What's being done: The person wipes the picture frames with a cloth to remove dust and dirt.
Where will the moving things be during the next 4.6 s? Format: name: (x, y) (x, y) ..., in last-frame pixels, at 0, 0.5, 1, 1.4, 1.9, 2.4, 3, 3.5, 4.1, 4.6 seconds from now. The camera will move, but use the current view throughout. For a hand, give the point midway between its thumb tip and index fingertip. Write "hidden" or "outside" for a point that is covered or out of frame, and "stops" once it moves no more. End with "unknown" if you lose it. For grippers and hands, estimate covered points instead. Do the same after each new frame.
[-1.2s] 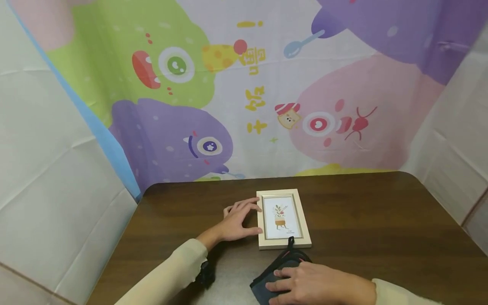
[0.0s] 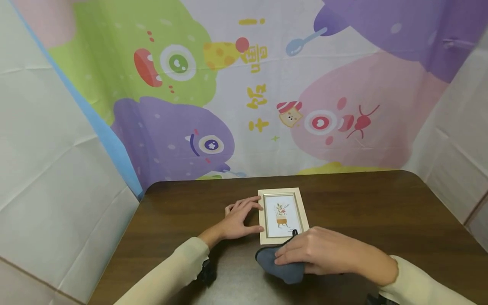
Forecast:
dark blue-gray cloth: (284, 263) (302, 221) (307, 196) (301, 191) (300, 196) (299, 196) (300, 198) (302, 213) (306, 231) (305, 226)
right hand: (281, 261) (298, 219) (301, 195) (295, 189) (293, 194) (292, 195) (292, 198) (296, 214) (301, 235) (299, 227)

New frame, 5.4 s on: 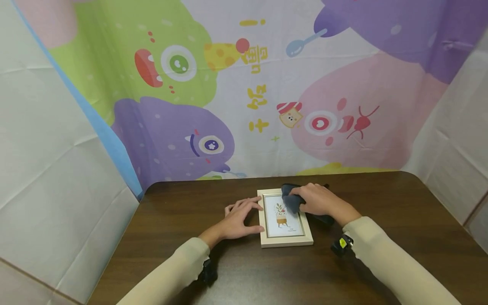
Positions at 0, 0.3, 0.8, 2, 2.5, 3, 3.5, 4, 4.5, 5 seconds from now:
dark blue-gray cloth: (298, 199) (297, 197) (300, 206) (308, 235) (303, 217) (300, 199) (306, 189) (307, 193) stops
right hand: (290, 199) (289, 196) (292, 205) (302, 236) (295, 217) (290, 197) (296, 182) (299, 179) (301, 181) (301, 183)

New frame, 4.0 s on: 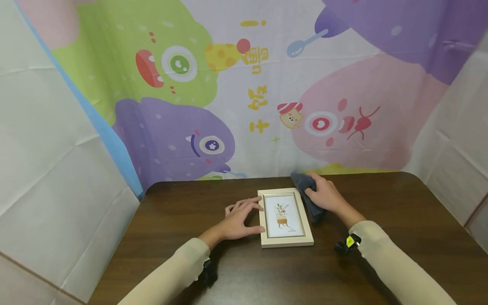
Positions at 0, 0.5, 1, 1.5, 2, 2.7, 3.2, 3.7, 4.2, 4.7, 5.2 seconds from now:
dark blue-gray cloth: (307, 193) (307, 195) (307, 196) (310, 201) (315, 217) (318, 226) (315, 216) (310, 197) (308, 194) (308, 198) (312, 210)
right hand: (300, 180) (301, 181) (302, 184) (303, 190) (307, 204) (307, 211) (305, 202) (301, 187) (301, 183) (301, 188) (304, 198)

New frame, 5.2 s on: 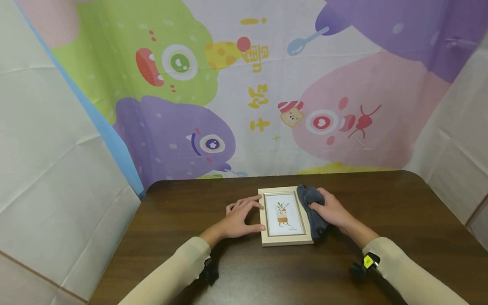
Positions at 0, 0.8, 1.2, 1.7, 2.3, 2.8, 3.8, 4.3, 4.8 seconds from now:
dark blue-gray cloth: (313, 209) (318, 223) (314, 215) (309, 194) (311, 191) (316, 204) (306, 236) (298, 238) (282, 241)
right hand: (304, 197) (306, 208) (305, 200) (300, 183) (302, 179) (307, 192) (297, 237) (288, 237) (270, 241)

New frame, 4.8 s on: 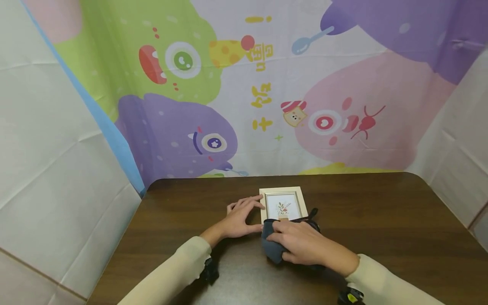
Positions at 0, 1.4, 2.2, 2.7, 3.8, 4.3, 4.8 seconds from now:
dark blue-gray cloth: (284, 241) (310, 242) (307, 242) (284, 244) (304, 243) (285, 256) (282, 257)
right hand: (271, 241) (297, 241) (293, 242) (270, 244) (291, 243) (272, 256) (269, 257)

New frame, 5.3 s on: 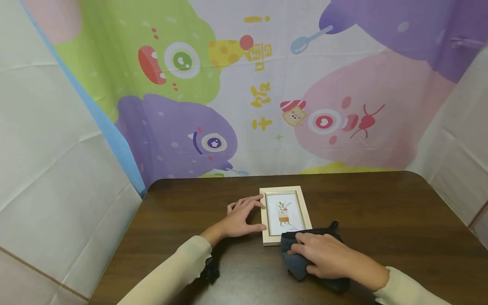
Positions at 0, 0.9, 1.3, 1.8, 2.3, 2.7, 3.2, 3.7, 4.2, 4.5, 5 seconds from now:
dark blue-gray cloth: (306, 257) (310, 257) (288, 257) (280, 258) (305, 257) (324, 257) (315, 257) (284, 257) (281, 253) (280, 238) (281, 240)
right hand: (293, 256) (297, 257) (275, 259) (270, 260) (294, 260) (313, 259) (302, 259) (272, 261) (271, 251) (271, 236) (271, 239)

